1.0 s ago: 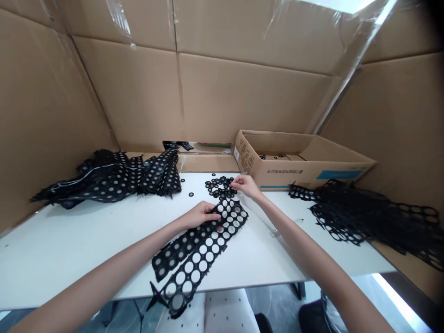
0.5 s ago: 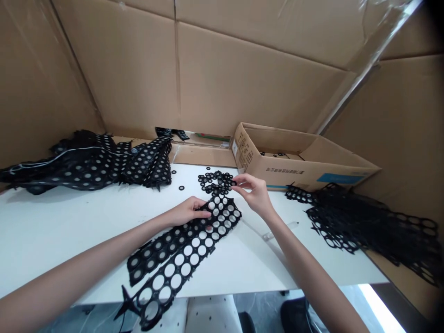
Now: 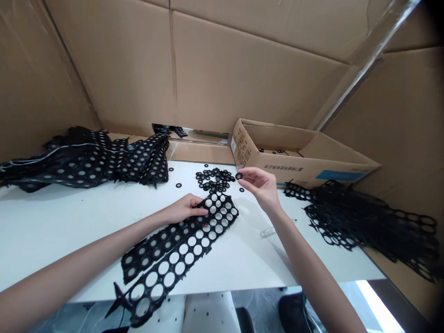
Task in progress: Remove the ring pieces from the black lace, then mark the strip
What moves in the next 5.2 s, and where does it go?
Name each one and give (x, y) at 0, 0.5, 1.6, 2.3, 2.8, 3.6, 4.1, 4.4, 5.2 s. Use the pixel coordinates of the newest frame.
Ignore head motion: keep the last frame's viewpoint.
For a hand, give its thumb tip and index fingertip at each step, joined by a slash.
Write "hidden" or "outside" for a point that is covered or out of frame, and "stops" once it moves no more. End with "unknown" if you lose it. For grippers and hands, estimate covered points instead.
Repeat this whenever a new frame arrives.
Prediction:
black perforated rubber strip: (179, 250) (178, 250) (182, 240) (180, 240) (184, 239) (181, 241) (181, 242) (183, 239) (185, 237)
left hand: (210, 213)/(211, 217) (210, 214)/(211, 216) (203, 205)/(206, 201) (204, 208)/(205, 210) (205, 205)/(206, 206) (204, 198)/(201, 206) (205, 201)/(205, 208) (203, 199)/(207, 200) (199, 204)/(201, 202)
right hand: (241, 181)/(239, 173) (240, 181)/(237, 184) (200, 200)/(213, 203) (203, 194)/(207, 207) unknown

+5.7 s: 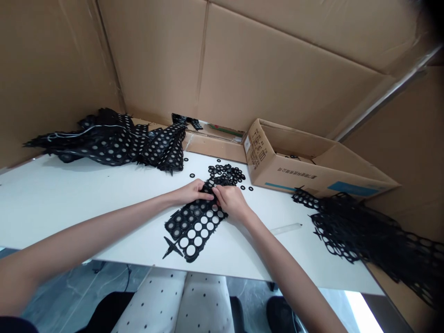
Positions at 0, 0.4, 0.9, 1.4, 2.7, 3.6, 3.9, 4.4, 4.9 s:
small black ring: hidden hidden hidden (277, 220) (277, 220) (277, 220) (279, 224) (255, 200) hidden
left hand: (215, 200)/(216, 201) (216, 203)/(220, 205) (217, 199)/(217, 206) (218, 203)/(220, 208) (220, 202)/(221, 208) (220, 199)/(219, 203) (220, 199)/(219, 204) (220, 197)/(221, 202) (215, 191)/(218, 189)
right hand: (215, 188)/(219, 199) (246, 168)/(241, 182) (216, 186)/(225, 193) (234, 172)/(231, 187) (270, 221)/(273, 207) (275, 208)/(278, 201) (284, 228)/(286, 222) (258, 200)/(258, 198) (213, 188)/(216, 186)

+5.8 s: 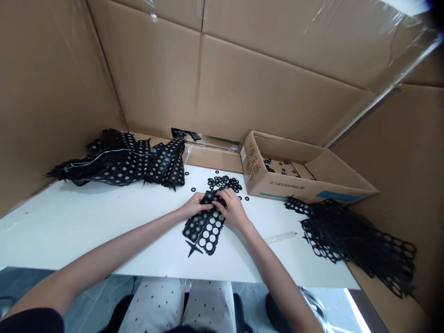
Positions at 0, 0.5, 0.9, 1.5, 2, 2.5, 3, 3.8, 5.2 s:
left hand: (215, 207)/(214, 204) (217, 209)/(218, 207) (217, 207)/(219, 208) (217, 203)/(218, 204) (217, 202)/(218, 203) (217, 209)/(217, 214) (218, 205)/(219, 203) (217, 213)/(214, 212) (217, 211)/(215, 210)
right hand: (214, 202)/(214, 197) (223, 191)/(223, 201) (233, 187)/(228, 194) (233, 186)/(228, 183) (217, 200)/(218, 194) (215, 198)/(218, 208) (245, 180)/(237, 192) (208, 205)/(215, 204) (213, 203)/(223, 212)

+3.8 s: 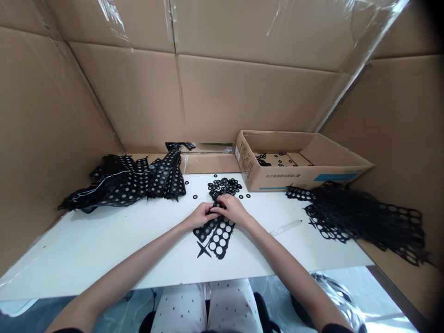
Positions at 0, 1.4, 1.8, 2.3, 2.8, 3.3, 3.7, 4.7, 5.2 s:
black perforated rubber strip: (216, 231) (214, 230) (212, 226) (217, 222) (217, 220) (217, 225) (216, 218) stops
left hand: (221, 215)/(218, 215) (220, 213)/(219, 213) (219, 212)/(220, 211) (218, 208)/(218, 207) (219, 211)/(218, 208) (219, 215)/(218, 212) (219, 215)/(219, 211) (220, 209)/(222, 211) (219, 205)/(220, 207)
right hand: (211, 209)/(218, 207) (215, 206)/(226, 213) (218, 201)/(221, 210) (239, 183)/(238, 192) (222, 200)/(225, 200) (217, 202)/(222, 213) (252, 176)/(249, 189) (223, 193)/(227, 205) (232, 187)/(231, 200)

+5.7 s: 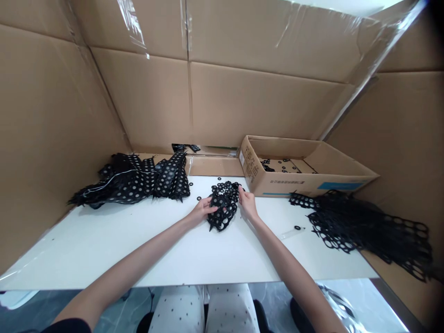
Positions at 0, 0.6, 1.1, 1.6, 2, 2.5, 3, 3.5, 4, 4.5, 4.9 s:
black perforated rubber strip: (222, 212) (222, 213) (223, 219) (220, 213) (222, 213) (222, 221) (219, 217) (222, 216) (223, 210) (220, 218) (222, 221)
left hand: (219, 208)/(221, 203) (222, 215)/(222, 208) (222, 212)/(222, 208) (221, 211)/(222, 206) (221, 208)/(222, 207) (223, 215)/(223, 218) (223, 209)/(224, 210) (220, 208)/(220, 210) (221, 210)/(220, 207) (224, 216)/(214, 216) (224, 216)/(219, 217)
right hand: (240, 186)/(243, 200) (221, 206)/(225, 203) (226, 197)/(229, 208) (249, 186)/(243, 197) (232, 192)/(234, 196) (218, 206)/(225, 214) (230, 192)/(232, 205) (250, 183)/(245, 190) (231, 195)/(229, 189) (214, 210)/(220, 210) (219, 204)/(221, 211)

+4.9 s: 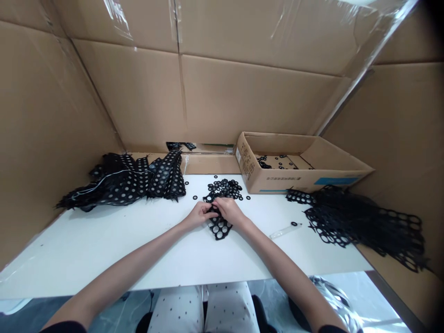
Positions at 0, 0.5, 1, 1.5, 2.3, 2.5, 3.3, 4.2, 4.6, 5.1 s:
black perforated rubber strip: (219, 220) (224, 219) (219, 209) (220, 212) (216, 207) (220, 213) (221, 212) (224, 221) (221, 216) (222, 213)
left hand: (220, 215)/(216, 216) (220, 215)/(219, 214) (217, 209)/(216, 202) (218, 213)/(220, 205) (218, 213)/(217, 208) (220, 215)/(219, 213) (219, 209)/(219, 214) (220, 214)/(222, 222) (217, 207)/(219, 213) (214, 203)/(216, 211)
right hand: (215, 202)/(217, 210) (245, 180)/(238, 189) (219, 198)/(223, 199) (229, 187)/(227, 198) (215, 206)/(223, 206) (213, 208)/(220, 215) (232, 191)/(239, 200) (214, 207)/(221, 214) (224, 191)/(227, 204) (242, 186)/(239, 198)

